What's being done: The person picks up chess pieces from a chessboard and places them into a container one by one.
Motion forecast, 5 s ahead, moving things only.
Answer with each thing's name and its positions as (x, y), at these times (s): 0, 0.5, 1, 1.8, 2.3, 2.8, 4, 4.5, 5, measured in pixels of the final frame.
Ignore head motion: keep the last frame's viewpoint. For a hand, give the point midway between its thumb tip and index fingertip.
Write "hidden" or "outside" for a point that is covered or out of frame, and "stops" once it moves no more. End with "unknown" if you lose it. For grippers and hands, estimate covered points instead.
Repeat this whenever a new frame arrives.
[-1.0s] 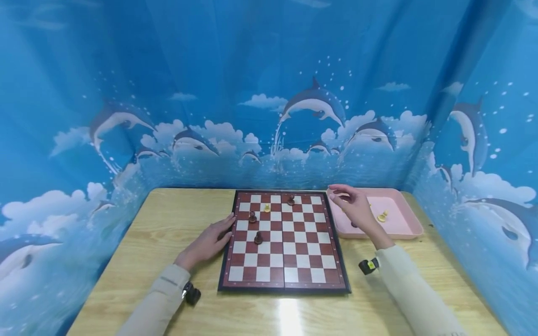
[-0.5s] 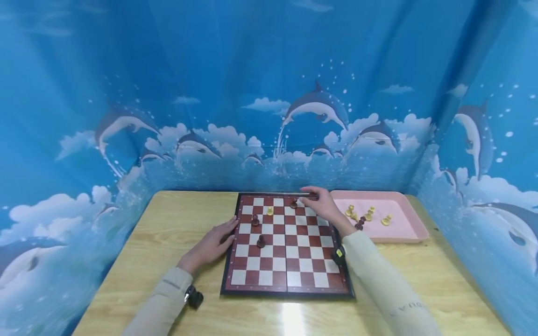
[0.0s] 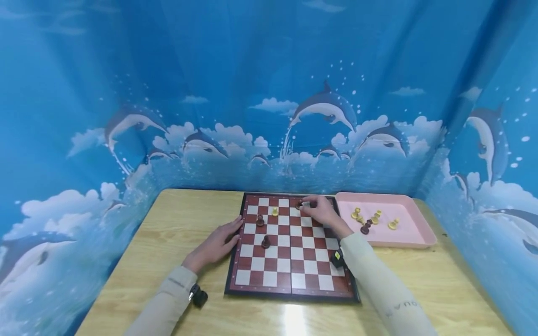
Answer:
dark brown chess pawn: (298, 205) (296, 208) (298, 204) (329, 210) (356, 223) (380, 225) stops
right hand: (300, 203) (293, 204) (298, 199) (330, 206) (358, 219) (381, 221) stops

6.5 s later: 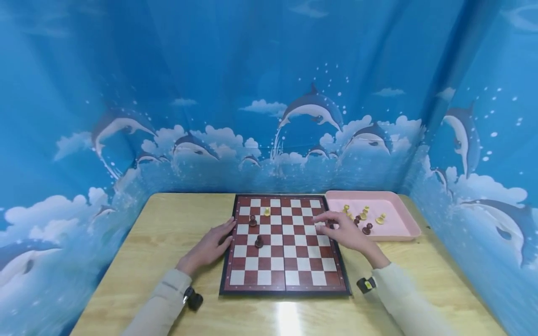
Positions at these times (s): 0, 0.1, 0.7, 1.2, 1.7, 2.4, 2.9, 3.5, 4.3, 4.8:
dark brown chess pawn: (259, 243) (259, 243) (259, 243) (259, 243) (258, 239) (261, 235) (268, 232) (286, 228) (321, 222) (357, 222)
right hand: (314, 224) (301, 227) (261, 237) (257, 239) (257, 235) (260, 230) (267, 227) (284, 221) (321, 217) (359, 217)

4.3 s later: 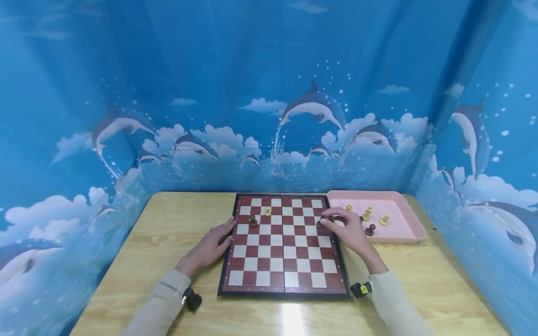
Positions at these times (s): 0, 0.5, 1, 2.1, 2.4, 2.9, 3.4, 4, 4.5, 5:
dark brown chess pawn: (320, 224) (358, 224) (380, 216) (379, 211) (374, 213) (353, 209) stops
right hand: (322, 218) (361, 218) (384, 210) (382, 205) (381, 206) (382, 205) (370, 194) (299, 196) (269, 211) (264, 212)

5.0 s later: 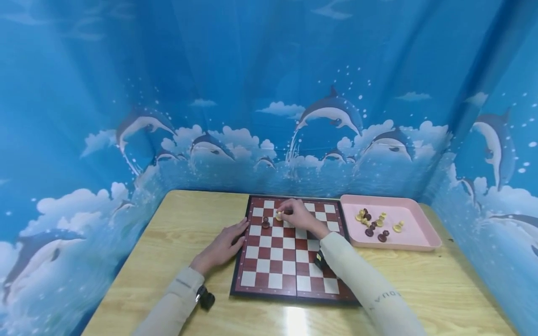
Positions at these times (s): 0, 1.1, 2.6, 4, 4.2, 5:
cream chess pawn: (279, 216) (307, 210) (396, 211) (386, 215) stops
right hand: (277, 214) (305, 206) (397, 207) (390, 211) (391, 211) (372, 199)

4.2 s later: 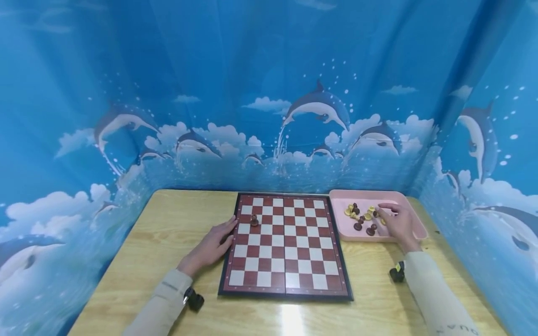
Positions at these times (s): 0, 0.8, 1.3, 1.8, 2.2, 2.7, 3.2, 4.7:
dark brown chess pawn: (254, 221) (254, 221) (254, 221) (254, 221) (254, 221) (254, 221) (253, 214) (326, 205)
right hand: (379, 206) (360, 195) (302, 204) (269, 219) (256, 219) (251, 220) (249, 213) (326, 199)

